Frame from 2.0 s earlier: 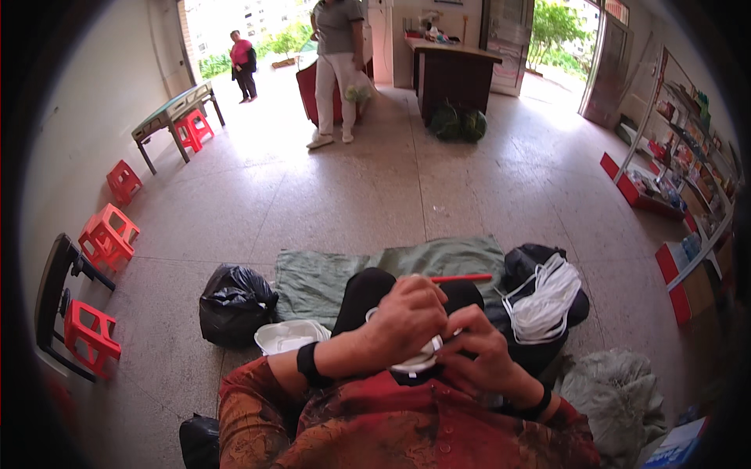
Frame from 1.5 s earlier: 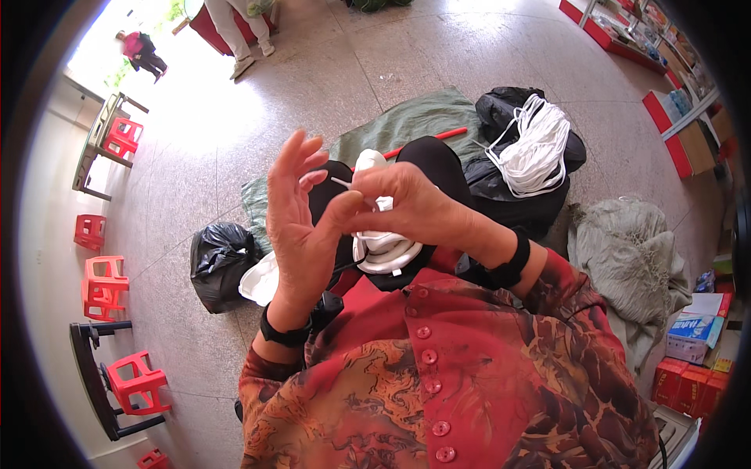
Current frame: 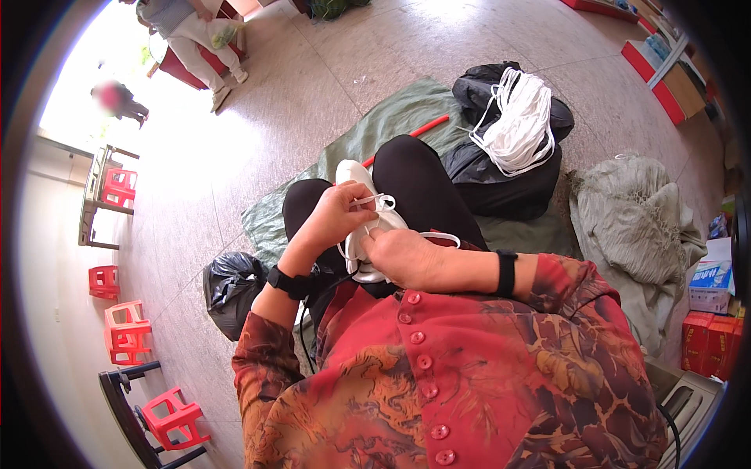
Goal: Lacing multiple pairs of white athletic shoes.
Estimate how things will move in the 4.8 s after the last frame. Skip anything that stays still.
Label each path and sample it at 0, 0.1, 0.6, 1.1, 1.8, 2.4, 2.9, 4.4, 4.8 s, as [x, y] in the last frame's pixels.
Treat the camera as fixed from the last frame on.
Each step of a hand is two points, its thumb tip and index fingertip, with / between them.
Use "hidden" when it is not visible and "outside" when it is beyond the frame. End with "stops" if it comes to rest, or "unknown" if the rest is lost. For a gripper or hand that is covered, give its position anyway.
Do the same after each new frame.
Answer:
white shoelace: [380, 206] [381, 206] [367, 207] [352, 217] [357, 218] stops
left hand: [375, 215]/[373, 207] [373, 215]/[369, 205] [384, 214]/[376, 206] [381, 222]/[384, 204] [207, 247]/[222, 258] [338, 238]/[342, 236] [338, 242]/[338, 238] [367, 250]/[356, 246] [364, 260]/[363, 237]
right hand: [386, 263]/[371, 247] [383, 259]/[371, 246] [368, 282]/[374, 273] [340, 200]/[359, 201] [453, 159]/[446, 149] [393, 213]/[388, 208] [387, 214]/[382, 207] [397, 231]/[396, 221] [396, 237]/[388, 230]

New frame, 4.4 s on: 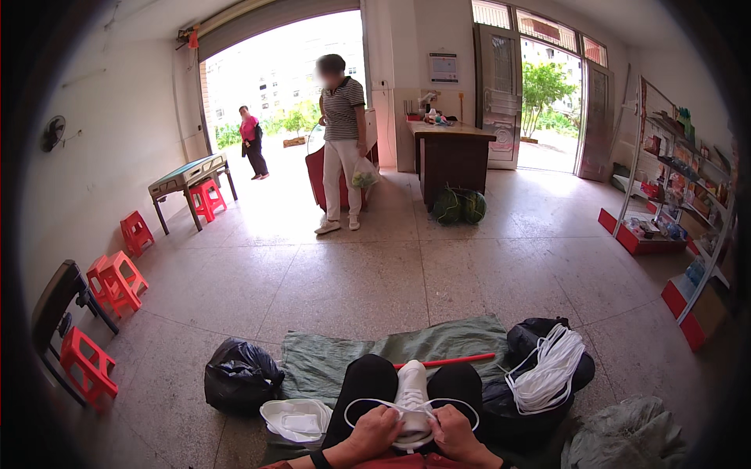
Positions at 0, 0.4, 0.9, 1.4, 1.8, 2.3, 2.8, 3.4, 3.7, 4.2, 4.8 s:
white shoelace: [412, 406] [412, 402] [418, 404] [419, 400] [422, 413] [425, 417] [427, 416] [425, 416] [427, 415] [416, 415] [402, 420]
left hand: [402, 424]/[396, 419] [395, 430]/[404, 415] [414, 409]/[414, 403] [419, 416]/[423, 418] [379, 401]/[381, 403] [402, 410]/[398, 404] [409, 401]/[405, 397] [403, 407]/[402, 401] [398, 415]/[396, 413] [418, 407]/[416, 402] [419, 417]/[421, 410]
right hand: [431, 422]/[434, 416] [427, 426]/[423, 419] [417, 443]/[416, 436] [413, 397]/[413, 398] [485, 404]/[489, 427] [475, 408]/[477, 426] [462, 410]/[462, 426] [473, 412]/[476, 433] [512, 409]/[517, 431] [413, 441]/[411, 425] [406, 437]/[413, 432]

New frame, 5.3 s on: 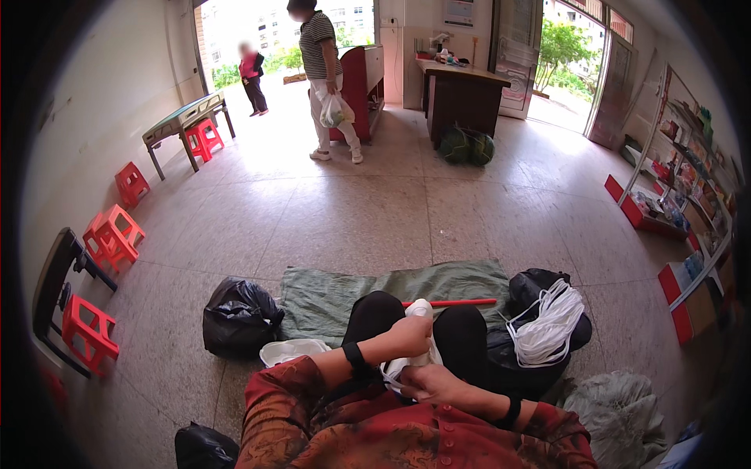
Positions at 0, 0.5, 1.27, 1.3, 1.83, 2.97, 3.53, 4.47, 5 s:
white athletic shoe: [418, 349] [418, 332] [426, 351] [426, 351] [428, 351] [421, 350] [421, 349] [419, 348] [416, 345]
white shoelace: [404, 372] [400, 368] [426, 354] stops
left hand: [425, 341]/[425, 334] [438, 354]/[439, 349] [333, 306]/[334, 329] [331, 305]/[331, 326] [395, 361]/[399, 356] [392, 362]/[393, 361] [403, 371]/[407, 362] [422, 374]/[424, 375] [436, 371]/[433, 367]
right hand: [401, 392]/[407, 387] [392, 382]/[400, 379] [470, 349]/[468, 346] [463, 354]/[464, 352] [449, 362]/[450, 360] [440, 363]/[443, 364] [439, 364]/[441, 363] [442, 379]/[443, 363] [442, 392]/[443, 363]

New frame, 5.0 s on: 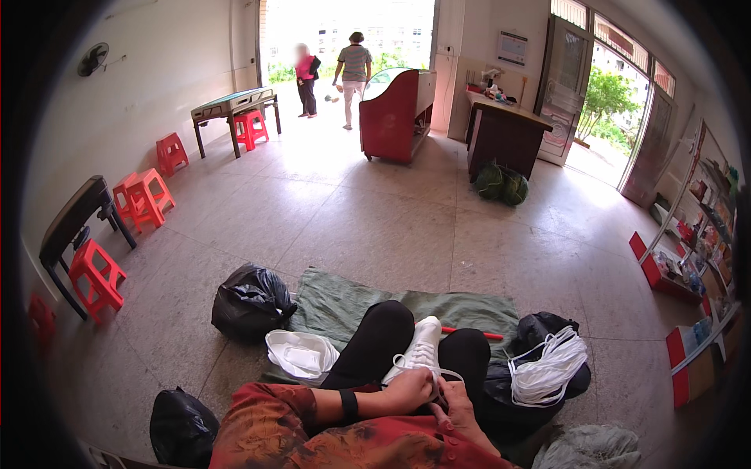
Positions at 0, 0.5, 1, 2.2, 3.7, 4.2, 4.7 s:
white shoelace: [421, 365] [425, 364] [439, 380] [430, 389] [422, 366] [427, 360] [406, 359]
left hand: [431, 385]/[429, 382] [438, 412]/[434, 415] [409, 369]/[408, 356] [436, 368]/[436, 363] [416, 368]/[426, 375] [416, 370]/[415, 369] [380, 312]/[375, 305]
right hand: [432, 407]/[440, 378] [434, 404]/[435, 376] [418, 411]/[417, 414] [452, 407]/[460, 416] [415, 392]/[415, 398] [451, 355]/[442, 371] [423, 376]/[419, 373]

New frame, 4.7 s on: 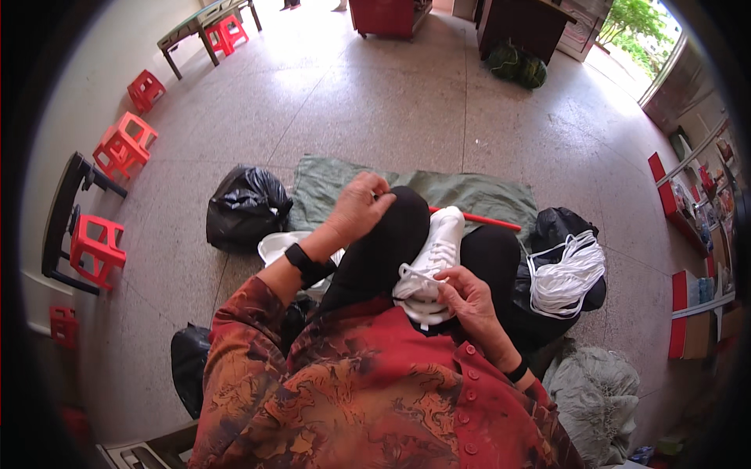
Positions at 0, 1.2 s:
white shoelace: [422, 274] [426, 259]
flat white unlaced shoe upper: [284, 249] [362, 215]
left hand: [385, 202]/[379, 193] [338, 220]/[328, 236]
right hand: [441, 287]/[436, 282] [340, 298]/[343, 284]

